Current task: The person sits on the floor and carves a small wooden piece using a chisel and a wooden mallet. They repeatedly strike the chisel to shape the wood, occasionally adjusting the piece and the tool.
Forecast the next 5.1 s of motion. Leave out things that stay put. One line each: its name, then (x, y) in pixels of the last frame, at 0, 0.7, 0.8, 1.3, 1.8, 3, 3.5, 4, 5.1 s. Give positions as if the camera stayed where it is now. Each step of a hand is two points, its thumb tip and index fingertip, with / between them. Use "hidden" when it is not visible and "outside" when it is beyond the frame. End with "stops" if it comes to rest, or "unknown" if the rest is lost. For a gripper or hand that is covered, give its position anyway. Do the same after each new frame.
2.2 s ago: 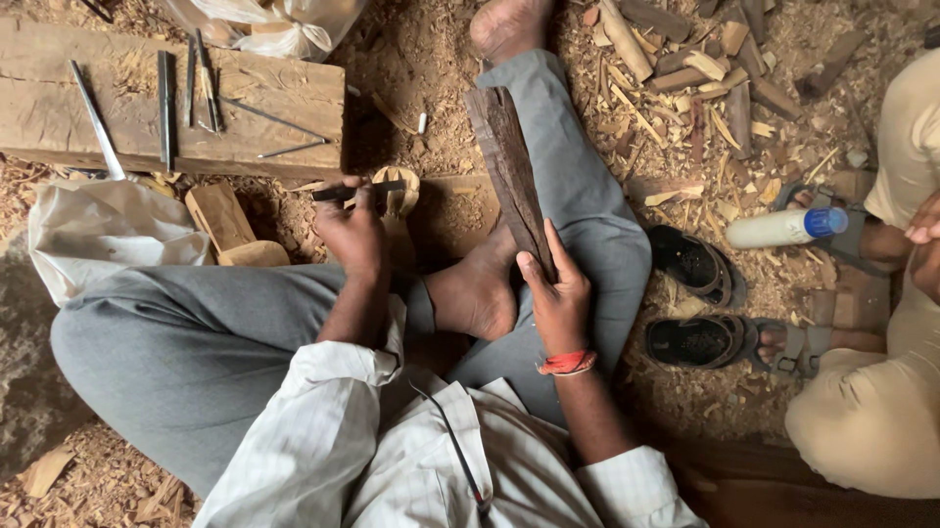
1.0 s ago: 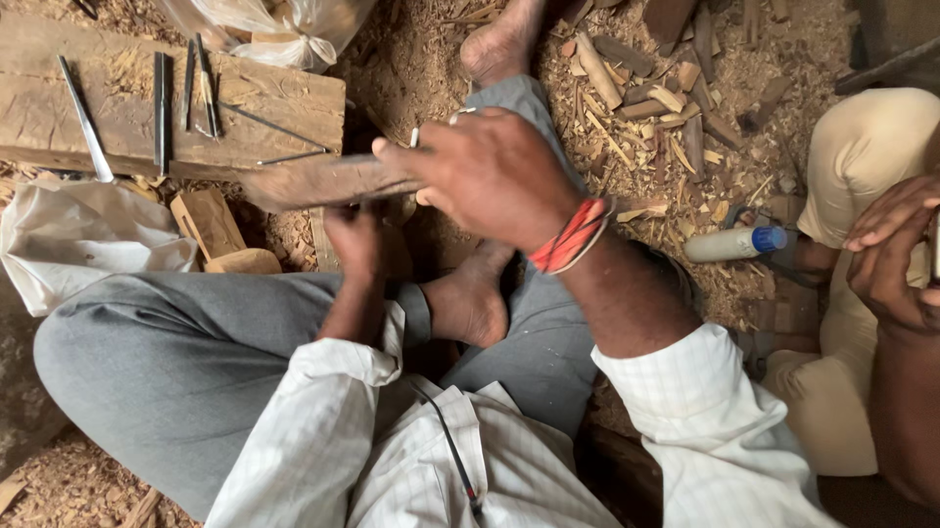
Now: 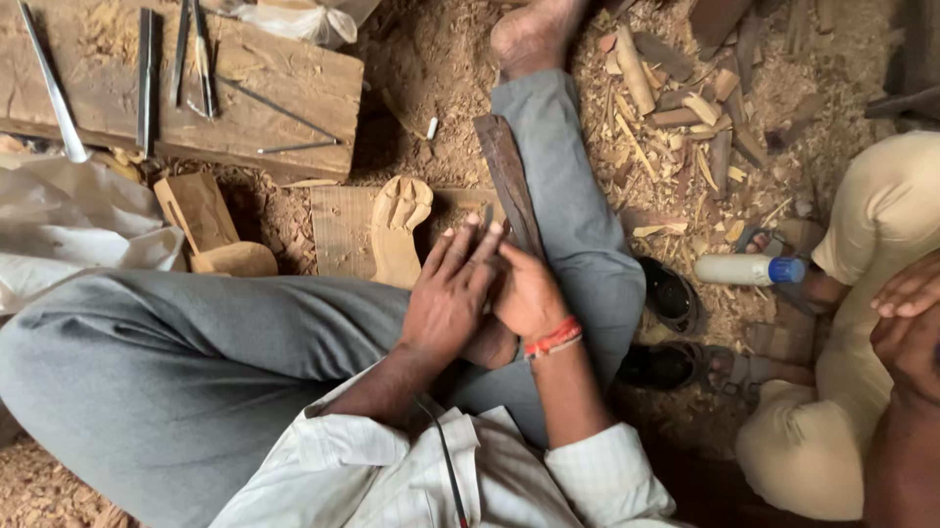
carved light wooden piece: (397, 235) (398, 226) (398, 223) (399, 226) (400, 221) (402, 225) (399, 221) (402, 218) (404, 214)
wide flat dark chisel: (483, 235) (446, 217) (445, 215) stops
left hand: (482, 288)/(490, 256) (440, 259)/(433, 212) (440, 259)/(431, 211) (437, 259)/(430, 210) (436, 257)/(433, 209) (435, 263)/(430, 207) (439, 259)/(435, 207) (440, 260)/(435, 204) (450, 265)/(446, 205)
right hand: (502, 242)/(481, 232) (451, 226)/(444, 204) (450, 230)/(443, 207) (445, 225)/(443, 207) (446, 220)/(443, 208) (442, 223)/(440, 210) (450, 224)/(446, 210) (451, 212)/(441, 200) (466, 228)/(462, 209)

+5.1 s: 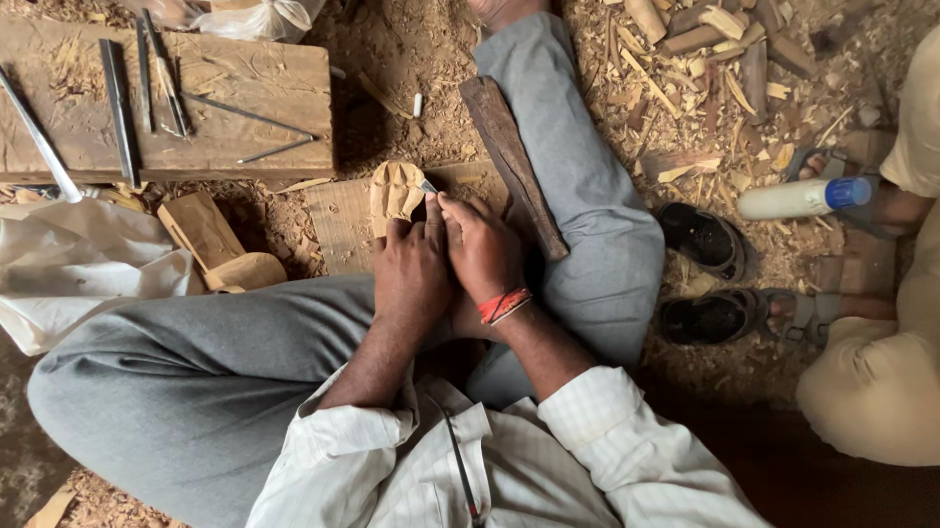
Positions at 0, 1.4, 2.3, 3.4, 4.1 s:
dark wooden mallet stick: (513, 166) (513, 166) (513, 166) (491, 180) (497, 180)
carved light wooden piece: (394, 208) (390, 211) (387, 200) (385, 233) (385, 233)
wide flat dark chisel: (435, 197) (426, 189) (445, 166) (230, 131) (230, 131)
long thin silver chisel: (37, 132) (37, 132) (37, 132) (37, 132) (57, 127)
left hand: (440, 255)/(427, 194) (446, 248)/(419, 183) (435, 224)/(420, 174) (197, 182)/(182, 186) (122, 244)/(123, 229)
right hand: (449, 216)/(442, 196) (442, 197)/(434, 180) (453, 177)/(453, 159) (501, 233)/(513, 205) (496, 233)/(529, 188)

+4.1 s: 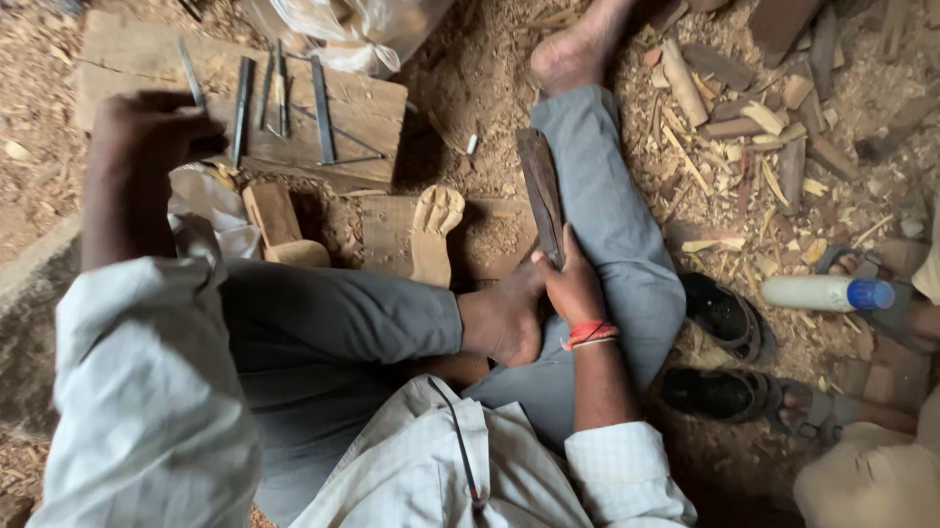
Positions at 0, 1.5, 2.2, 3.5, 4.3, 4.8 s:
dark wooden mallet stick: (543, 202) (586, 137) (582, 143) (589, 171) (447, 305) (438, 316)
long thin silver chisel: (195, 88) (476, 142) (476, 145) (434, 187) (444, 230) (446, 235)
left hand: (217, 187)/(221, 175) (461, 164)/(465, 151) (465, 168)/(466, 152) (450, 204)/(450, 198) (443, 244)/(457, 230) (446, 243)/(460, 226)
right hand: (531, 248)/(571, 212) (578, 169)/(596, 128) (578, 173)/(596, 130) (591, 224)/(583, 222) (499, 293)/(512, 274) (493, 300)/(505, 275)

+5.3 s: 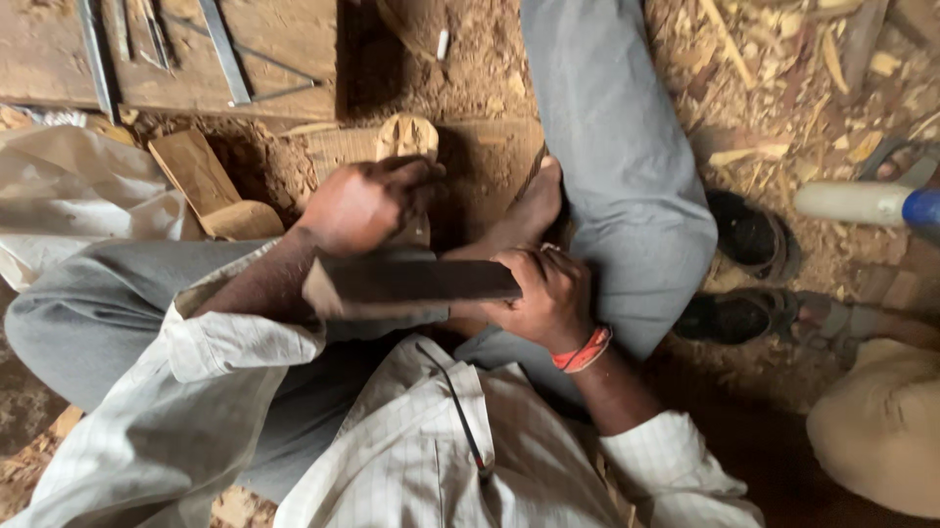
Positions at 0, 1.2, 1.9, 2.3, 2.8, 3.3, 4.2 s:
dark wooden mallet stick: (419, 283) (412, 271) (398, 300) (404, 308) (411, 280) (433, 233) (545, 168)
long thin silver chisel: (417, 198) (403, 207) (415, 222) (418, 223) (417, 224) (406, 184) (411, 152)
left hand: (414, 205)/(435, 184) (401, 201)/(428, 189) (406, 218)/(431, 198) (412, 219)/(431, 201) (419, 225)/(434, 193) (408, 185)/(413, 155) (407, 174)/(412, 159)
right hand: (481, 282)/(500, 257) (475, 284)/(488, 247) (464, 293)/(475, 264) (471, 293)/(483, 265) (472, 283)/(483, 258) (483, 262)/(501, 239) (530, 232)/(533, 195)

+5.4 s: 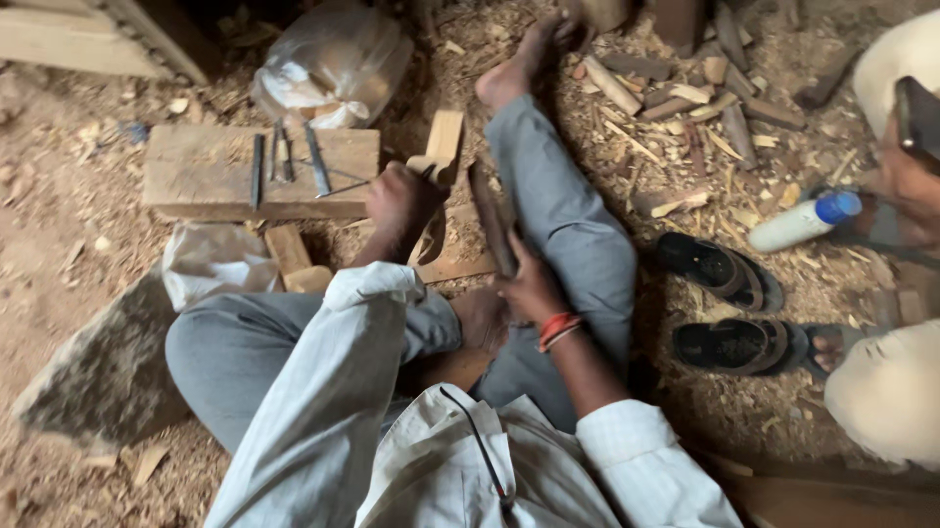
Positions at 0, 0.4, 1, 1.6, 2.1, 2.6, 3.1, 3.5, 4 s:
dark wooden mallet stick: (492, 223) (500, 207) (490, 192) (490, 192) (490, 192) (487, 175) (478, 189) (456, 189) (410, 207)
carved light wooden piece: (435, 179) (441, 192) (439, 178) (432, 177) (430, 171) (412, 201) stops
long thin silver chisel: (421, 173) (412, 166) (329, 235) (340, 226) (339, 217) (370, 190) (342, 205) (366, 205) (380, 203)
left hand: (447, 182)/(406, 181) (432, 162)/(417, 180) (324, 205)/(333, 213) (328, 200)/(345, 198) (343, 206)/(359, 208) (387, 195)/(376, 184) (356, 200)/(345, 196) (383, 210)/(373, 204) (394, 212)/(383, 201)
right hand: (490, 280)/(510, 232) (500, 255)/(515, 220) (429, 236)/(462, 193) (440, 244)/(463, 196) (441, 235)/(456, 191) (488, 228)/(513, 193) (486, 253)/(499, 219) (451, 262)/(485, 196) (406, 250)/(429, 179)

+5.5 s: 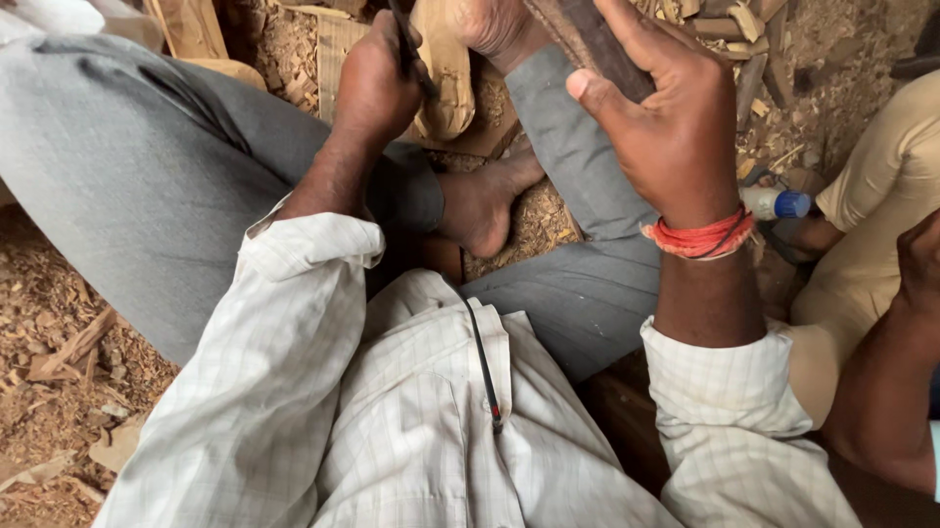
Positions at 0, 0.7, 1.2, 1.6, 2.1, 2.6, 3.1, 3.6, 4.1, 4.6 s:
dark wooden mallet stick: (590, 41) (569, 54) (477, 54) (451, 83) (458, 80) (593, 102) (538, 68) (533, 71) (634, 75) (630, 62)
long thin silver chisel: (410, 47) (422, 48) (427, 80) (421, 119) (430, 120) (418, 87) (445, 102) (452, 99) (476, 116) (233, 25)
left hand: (413, 58)/(403, 35) (437, 88)/(410, 42) (433, 102)/(413, 58) (432, 125)/(410, 94) (437, 127)/(423, 118) (439, 99)/(423, 84) (448, 112)/(432, 89) (457, 103)/(441, 69) (481, 149)/(476, 129) (245, 2)/(249, 10)
right hand: (576, 74)/outside (557, 96)/(569, 14) (549, 138)/(545, 71) (547, 168)/(544, 117) (562, 180)/(554, 142) (598, 174)/(634, 122) (590, 168)/(617, 126) (584, 180)/(598, 117) (634, 163)/(643, 121) (620, 129)/(623, 109)

